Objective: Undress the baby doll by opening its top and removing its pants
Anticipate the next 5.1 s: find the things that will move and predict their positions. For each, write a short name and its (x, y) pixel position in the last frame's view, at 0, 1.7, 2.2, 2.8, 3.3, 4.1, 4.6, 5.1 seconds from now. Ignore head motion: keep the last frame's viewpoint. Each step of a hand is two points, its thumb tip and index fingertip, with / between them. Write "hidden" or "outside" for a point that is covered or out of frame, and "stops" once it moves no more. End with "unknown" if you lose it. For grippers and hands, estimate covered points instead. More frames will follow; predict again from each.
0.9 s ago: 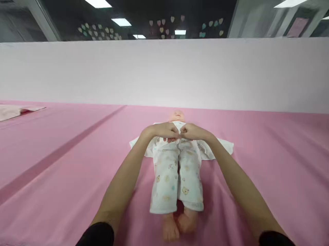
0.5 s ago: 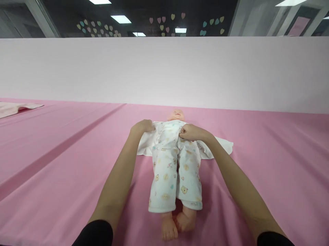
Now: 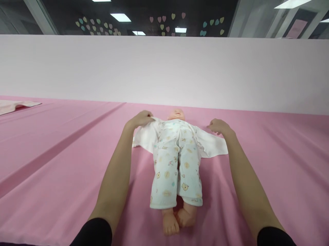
white patterned baby top: (176, 129) (175, 132) (174, 137) (175, 135) (175, 134) (179, 134) stops
right hand: (208, 129)/(210, 130) (176, 119)/(177, 124) (174, 119)/(175, 120) (186, 123)/(185, 119) (187, 121)/(188, 125) (183, 122)/(179, 120) (183, 118)/(181, 124) (179, 123)/(179, 123)

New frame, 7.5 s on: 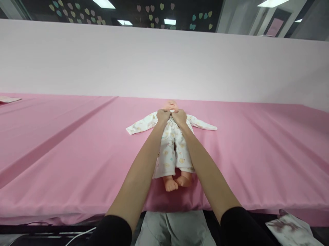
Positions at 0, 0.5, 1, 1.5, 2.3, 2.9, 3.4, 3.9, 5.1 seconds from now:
left hand: (171, 114)/(169, 112) (170, 114)/(168, 114) (169, 114)/(167, 115) (169, 114)/(169, 115) (170, 114)/(170, 112) (171, 117)/(173, 115) (171, 117)/(173, 117) (175, 115)/(176, 115) (174, 116)/(174, 113)
right hand: (173, 115)/(172, 115) (173, 113)/(173, 115) (171, 114)/(172, 115) (175, 115)/(172, 117) (176, 113)/(173, 113) (179, 115)/(177, 114) (183, 116)/(183, 115) (179, 115)/(176, 114) (177, 116)/(180, 118)

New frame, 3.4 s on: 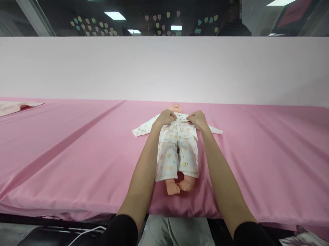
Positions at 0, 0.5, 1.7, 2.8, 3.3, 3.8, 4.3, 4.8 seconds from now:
left hand: (175, 120)/(177, 120) (179, 118)/(180, 119) (178, 119)/(178, 116) (177, 130)/(178, 128) (177, 126)/(178, 125) (177, 126)/(178, 122) (177, 127)/(176, 120) (172, 135)/(172, 129)
right hand: (187, 119)/(187, 118) (183, 119)/(180, 117) (181, 120)/(183, 121) (185, 120)/(182, 121) (182, 127)/(180, 126) (179, 129)/(178, 129) (178, 129)/(179, 128) (180, 126)/(184, 127)

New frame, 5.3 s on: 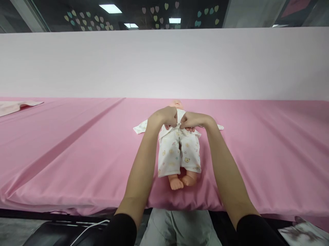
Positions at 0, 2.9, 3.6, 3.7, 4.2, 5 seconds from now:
right hand: (182, 131)/(185, 130) (191, 92)/(187, 93) (178, 111)/(177, 110) (178, 111)/(177, 110) (178, 111)/(177, 111) (182, 116)/(178, 114)

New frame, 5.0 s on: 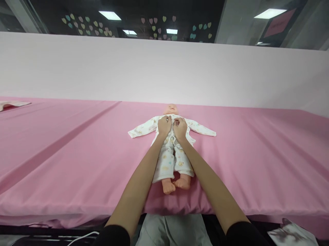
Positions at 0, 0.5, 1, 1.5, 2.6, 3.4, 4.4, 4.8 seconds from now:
left hand: (170, 116)/(171, 120) (171, 123)/(171, 124) (172, 122)/(174, 117) (173, 122)/(175, 116) stops

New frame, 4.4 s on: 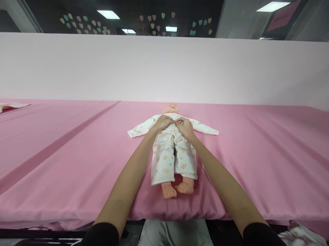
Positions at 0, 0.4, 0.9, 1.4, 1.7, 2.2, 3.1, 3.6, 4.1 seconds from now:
left hand: (174, 122)/(172, 125) (174, 119)/(176, 120) (172, 117)/(176, 113) (172, 125)/(172, 127) (172, 132)/(171, 133) (169, 130)/(170, 131) (168, 130)/(170, 131) (168, 129)/(170, 130) (173, 128)/(173, 129)
right hand: (175, 122)/(175, 122) (178, 121)/(177, 122) (178, 122)/(174, 119) (178, 127)/(177, 127) (177, 132)/(177, 132) (176, 130)/(177, 131) (178, 131)/(177, 133) (178, 131)/(176, 131) (175, 124)/(178, 128)

